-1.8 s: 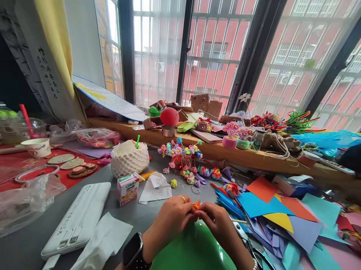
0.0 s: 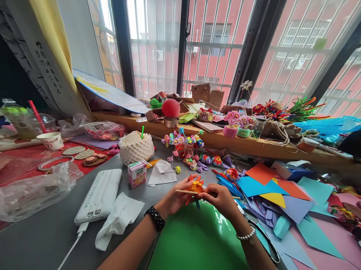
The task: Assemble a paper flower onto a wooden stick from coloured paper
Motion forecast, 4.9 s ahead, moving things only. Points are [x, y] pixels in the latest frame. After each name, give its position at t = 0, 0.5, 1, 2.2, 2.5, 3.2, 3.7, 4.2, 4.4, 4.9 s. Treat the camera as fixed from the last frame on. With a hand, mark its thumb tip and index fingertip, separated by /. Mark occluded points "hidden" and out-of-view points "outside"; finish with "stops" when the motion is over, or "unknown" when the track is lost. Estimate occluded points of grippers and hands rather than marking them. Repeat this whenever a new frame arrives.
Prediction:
orange and yellow paper flower: [196, 187] [196, 187] [197, 189] [195, 189] [195, 190] [195, 188] [196, 191] [195, 187] [195, 186] [193, 180]
thin wooden stick: [196, 194] [198, 195] [205, 197] [205, 184] [204, 184] [205, 183] [205, 186] [200, 201] [202, 204] [216, 195]
left hand: [195, 183]/[199, 176] [194, 182]/[199, 173] [195, 186]/[202, 175] [193, 183]/[199, 180] [194, 183]/[199, 181] [193, 182]/[199, 180] [194, 184]/[200, 181] [193, 180]/[198, 181] [193, 180]/[197, 180] [191, 177]/[194, 171]
right hand: [198, 194]/[203, 200] [197, 195]/[206, 200] [197, 200]/[206, 201] [203, 192]/[202, 193] [203, 192]/[204, 194] [201, 191]/[202, 191] [203, 192]/[203, 192] [204, 189]/[202, 189] [204, 189]/[201, 189] [216, 181]/[214, 183]

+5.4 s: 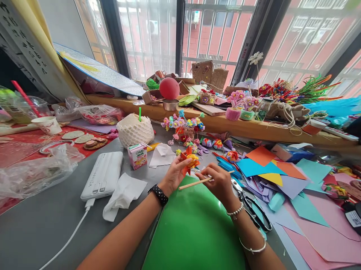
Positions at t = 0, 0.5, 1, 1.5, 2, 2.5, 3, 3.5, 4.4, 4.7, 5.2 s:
orange and yellow paper flower: [190, 160] [191, 163] [190, 160] [195, 162] [201, 167] [200, 169] [201, 170] [199, 170] [201, 171] [202, 171] [199, 181]
thin wooden stick: [206, 180] [203, 181] [202, 172] [202, 169] [205, 171] [202, 174] [205, 175] [205, 182] [206, 181] [206, 181] [211, 172]
left hand: [192, 160]/[191, 156] [190, 157]/[190, 157] [194, 160]/[188, 150] [207, 180]/[193, 153] [202, 171]/[201, 162] [201, 170]/[202, 167] [201, 171]/[203, 167] [200, 169]/[200, 167] [201, 170]/[199, 167] [200, 170]/[200, 169] [203, 175]/[203, 175]
right hand: [197, 175]/[201, 178] [196, 174]/[198, 176] [205, 166]/[204, 168] [209, 164]/[208, 167] [210, 164]/[210, 171] [206, 166]/[206, 173] [204, 170]/[202, 165] [204, 170]/[201, 166] [204, 170]/[204, 167] [204, 170]/[205, 168] [203, 175]/[208, 173]

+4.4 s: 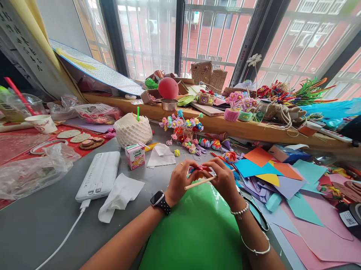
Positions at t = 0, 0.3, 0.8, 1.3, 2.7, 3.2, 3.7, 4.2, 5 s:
orange and yellow paper flower: [199, 172] [200, 172] [197, 181] [194, 184] [196, 196] [196, 197] [197, 197] [197, 198] [197, 193]
thin wooden stick: [204, 181] [204, 182] [210, 173] [213, 162] [204, 162] [202, 164] [205, 163] [205, 164] [202, 161]
left hand: [199, 171]/[197, 167] [198, 171]/[198, 169] [201, 175]/[201, 175] [202, 180]/[200, 178] [200, 184]/[200, 181] [199, 186]/[199, 182] [201, 187]/[200, 184] [200, 188]/[200, 184] [199, 181]/[199, 180]
right hand: [202, 171]/[202, 167] [202, 171]/[203, 169] [201, 175]/[206, 173] [203, 179]/[205, 179] [201, 183]/[201, 182] [202, 183]/[202, 182] [203, 185]/[204, 184] [202, 187]/[206, 185] [201, 181]/[202, 180]

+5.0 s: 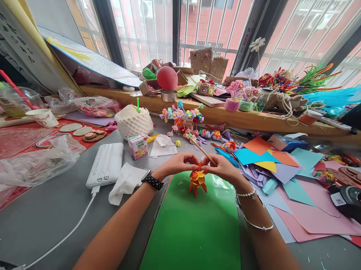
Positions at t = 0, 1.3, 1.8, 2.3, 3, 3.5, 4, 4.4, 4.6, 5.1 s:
orange and yellow paper flower: [197, 179] [198, 180] [198, 180] [198, 176] [202, 159] stops
thin wooden stick: [202, 150] [202, 151] [202, 150] [196, 152] [210, 145] [207, 145] [206, 143] [208, 145] stops
left hand: [200, 168]/[200, 167] [201, 168]/[199, 167] [201, 168]/[200, 167] [199, 166]/[196, 166] [204, 167]/[200, 152] [205, 169]/[201, 153] [205, 166]/[202, 152] [204, 166]/[204, 151] [204, 166]/[205, 153] [205, 166]/[207, 155]
right hand: [201, 168]/[202, 168] [201, 167]/[202, 168] [200, 168]/[203, 168] [201, 165]/[203, 167] [211, 152]/[211, 154] [208, 154]/[205, 151] stops

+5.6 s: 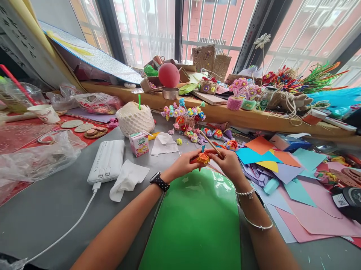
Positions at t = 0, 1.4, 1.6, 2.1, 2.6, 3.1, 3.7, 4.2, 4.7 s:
orange and yellow paper flower: [202, 159] [201, 160] [201, 160] [202, 166] [201, 168] [199, 167] stops
thin wooden stick: [212, 144] [205, 146] [206, 146] [206, 148] [206, 149] [203, 153] [202, 155] [203, 159] [200, 162]
left hand: [206, 164]/[209, 154] [207, 164]/[209, 159] [207, 164]/[209, 158] [202, 154]/[203, 156] [203, 156]/[203, 158] [203, 155]/[200, 158] stops
right hand: [209, 154]/[205, 151] [208, 155]/[204, 154] [208, 155]/[204, 152] [206, 156]/[204, 156] [205, 157]/[204, 157] [204, 158]/[205, 160] [204, 160]/[204, 162] [204, 162]/[205, 164] [203, 162]/[202, 164]

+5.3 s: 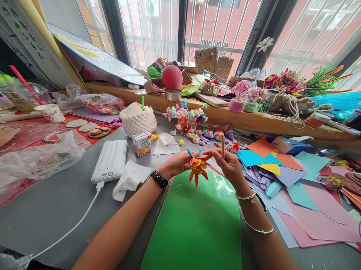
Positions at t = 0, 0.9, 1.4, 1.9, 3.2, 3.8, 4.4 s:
orange and yellow paper flower: [197, 166] [196, 165] [195, 165] [195, 165] [203, 157] [198, 149] [201, 150]
thin wooden stick: [223, 147] [218, 148] [219, 147] [216, 148] [206, 157] [206, 146] [198, 151]
left hand: [202, 154]/[202, 159] [197, 153]/[198, 155] [200, 154]/[197, 157] [200, 154]/[197, 157] [206, 159]/[202, 143] [204, 158]/[192, 135] [204, 157]/[202, 145]
right hand: [213, 153]/[205, 154] [209, 155]/[201, 158] [209, 155]/[202, 160] [208, 156]/[201, 161] [206, 158]/[202, 157] [212, 154]/[207, 147] [207, 156]/[207, 151]

